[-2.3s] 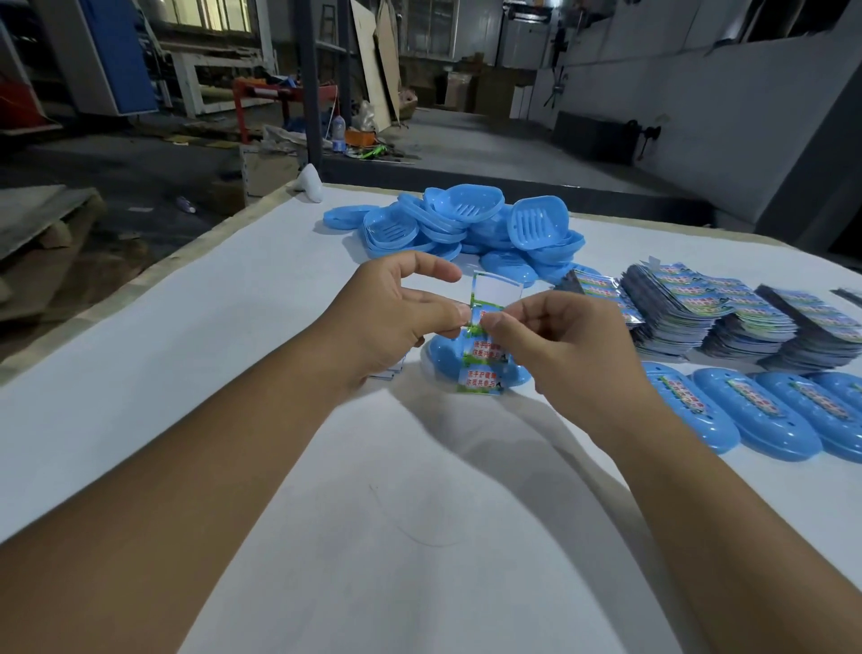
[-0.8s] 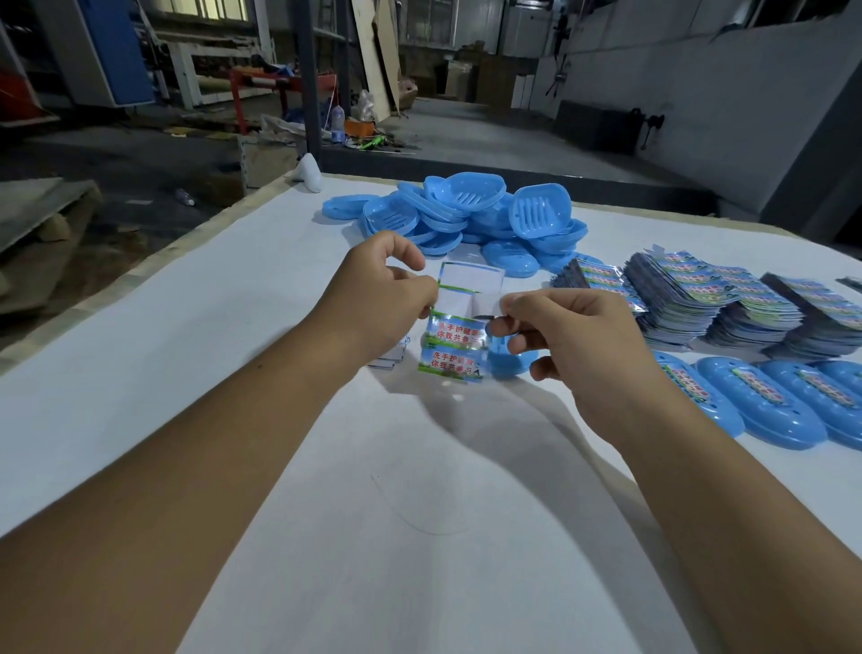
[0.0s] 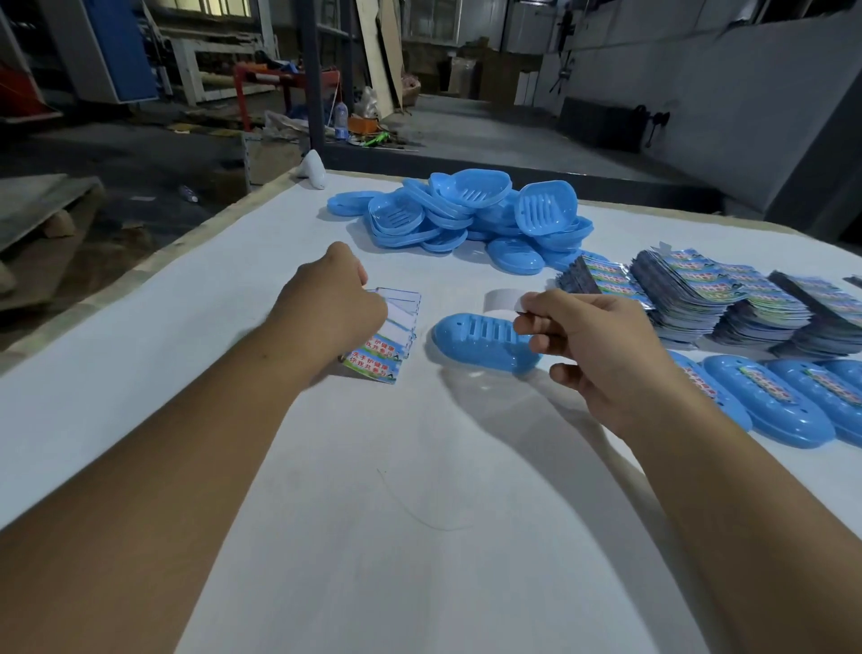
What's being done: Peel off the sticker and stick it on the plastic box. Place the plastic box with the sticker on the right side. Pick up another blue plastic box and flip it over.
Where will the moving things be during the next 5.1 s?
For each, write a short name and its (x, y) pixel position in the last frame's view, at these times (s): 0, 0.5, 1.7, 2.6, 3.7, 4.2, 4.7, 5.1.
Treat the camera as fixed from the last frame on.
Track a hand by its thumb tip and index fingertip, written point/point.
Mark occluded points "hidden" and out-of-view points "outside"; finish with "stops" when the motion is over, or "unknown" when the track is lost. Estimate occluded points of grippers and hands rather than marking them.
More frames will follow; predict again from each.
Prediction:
sticker backing sheet: (385, 334) (377, 307) stops
colorful label sticker: (505, 301) (495, 312) (495, 313) (492, 329) (492, 327) (486, 329) (574, 358) (610, 363)
blue plastic soap box: (485, 341) (485, 341) (485, 341) (497, 348) (493, 351) (489, 340) (569, 366) (620, 384)
left hand: (368, 296)/(359, 280) (493, 306)/(482, 323) (479, 297)/(469, 315) (475, 314)/(462, 331) (484, 310)/(454, 295) (460, 270)/(452, 285) (470, 279)/(458, 284) (466, 285)/(457, 292)
right hand: (522, 300)/(518, 312) (504, 307)/(510, 328) (516, 298)/(524, 326) (509, 319)/(521, 347) (501, 319)/(514, 344) (471, 344)/(488, 297) (534, 372)/(569, 345) (590, 368)/(620, 340)

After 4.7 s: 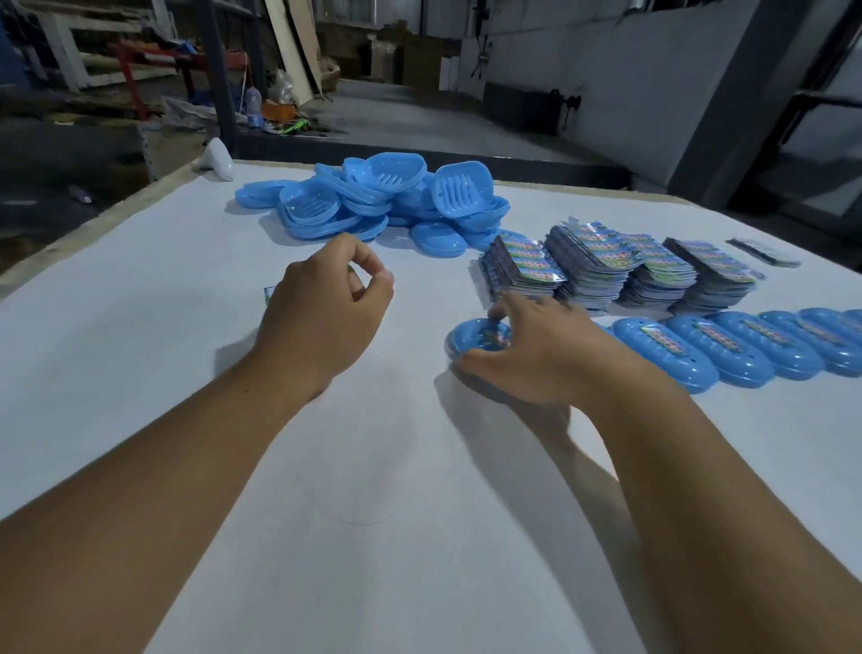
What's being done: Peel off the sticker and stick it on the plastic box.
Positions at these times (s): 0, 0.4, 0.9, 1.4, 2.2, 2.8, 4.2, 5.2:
sticker backing sheet: (269, 293) (269, 293) (269, 293) (269, 293) (269, 293) (269, 293) (269, 293) (323, 267)
colorful label sticker: (496, 334) (529, 336) (570, 338) (610, 341) stops
blue plastic soap box: (488, 342) (538, 355) (586, 356) (616, 352) stops
blue plastic soap box: (308, 202) (308, 202) (308, 202) (308, 202) (311, 197) (309, 193) (413, 331) (404, 336)
colorful label sticker: hidden hidden hidden hidden (298, 344) (298, 344) hidden (343, 283)
left hand: (385, 264)/(374, 271) (382, 271)/(373, 279) (383, 275)/(375, 282) (390, 293)/(383, 309) (324, 217)/(316, 217) (286, 166)/(291, 181) (408, 351)/(400, 282) (338, 247)/(330, 262)
right hand: (458, 353)/(492, 322) (511, 343)/(539, 313) (576, 334)/(566, 303) (441, 326)/(442, 317) (428, 331)/(433, 327) (430, 307)/(428, 297) (410, 352)/(432, 308) (426, 286)/(430, 281)

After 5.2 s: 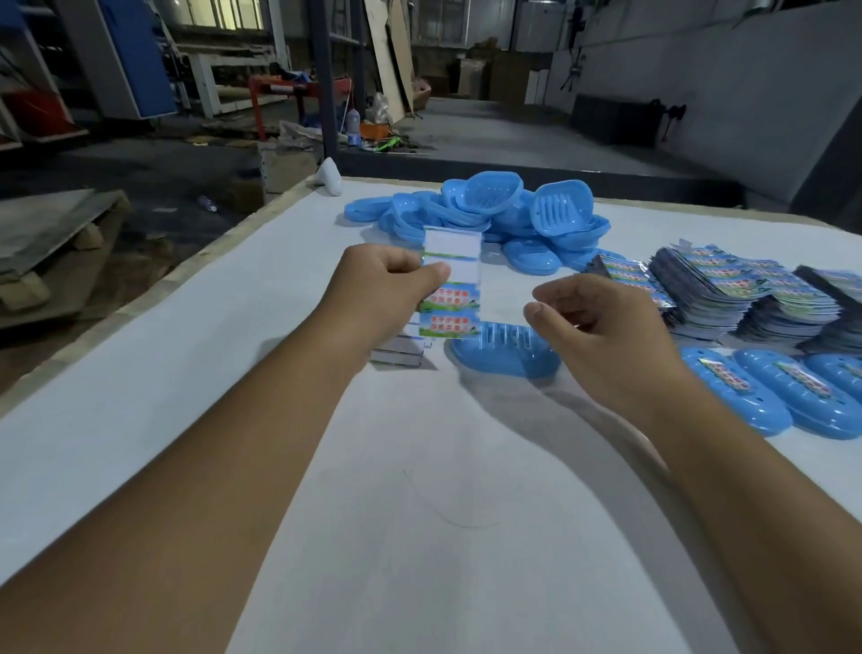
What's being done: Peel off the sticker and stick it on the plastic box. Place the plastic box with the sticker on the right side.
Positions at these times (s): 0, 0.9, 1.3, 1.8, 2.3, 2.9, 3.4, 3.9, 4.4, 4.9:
sticker backing sheet: (450, 283) (521, 286) (524, 289) (500, 292) (420, 319) (392, 320) stops
colorful label sticker: (450, 297) (517, 299) (516, 302) (526, 298) (543, 294) (525, 307) (524, 310) (518, 308) (511, 321) (506, 334)
left hand: (446, 262)/(438, 276) (486, 286)/(490, 306) (502, 297)/(509, 312) (454, 295)/(452, 327) (401, 283)/(377, 304) (519, 301)/(515, 318) (519, 305)/(522, 320) (504, 292)/(507, 301) (502, 303)/(487, 330) (487, 321)/(475, 343)
right hand: (528, 304)/(533, 299) (531, 300)/(540, 304) (516, 291)/(518, 312) (546, 288)/(543, 311) (555, 286)/(559, 307) (534, 300)/(542, 318) (526, 302)/(528, 319) (538, 296)/(542, 319) (524, 311)/(546, 342) (519, 324)/(543, 348)

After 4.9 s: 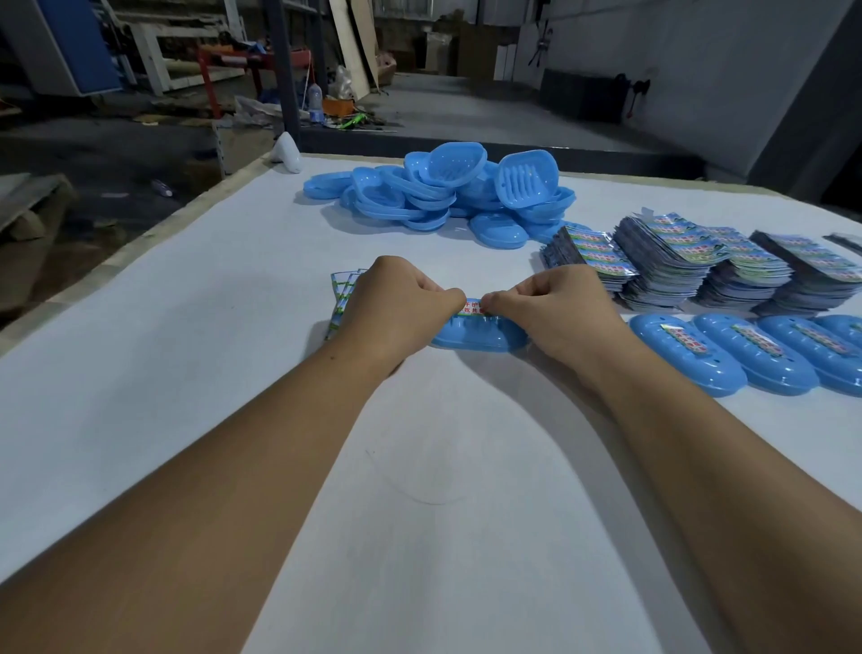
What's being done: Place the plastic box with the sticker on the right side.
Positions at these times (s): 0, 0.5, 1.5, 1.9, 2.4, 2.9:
blue plastic soap box: (475, 329) (477, 330) (476, 333) (475, 332) (487, 323) (607, 352)
colorful label sticker: (471, 307) (474, 309) hidden hidden (495, 316) (596, 324)
left hand: (452, 296)/(440, 318) (455, 298)/(444, 320) (465, 291)/(444, 307) (463, 290)/(435, 291) (443, 262)/(431, 270) (448, 267)/(437, 274)
right hand: (484, 297)/(509, 321) (482, 301)/(500, 324) (484, 289)/(518, 318) (482, 289)/(511, 314) (465, 339)/(479, 286) (569, 334)/(613, 332)

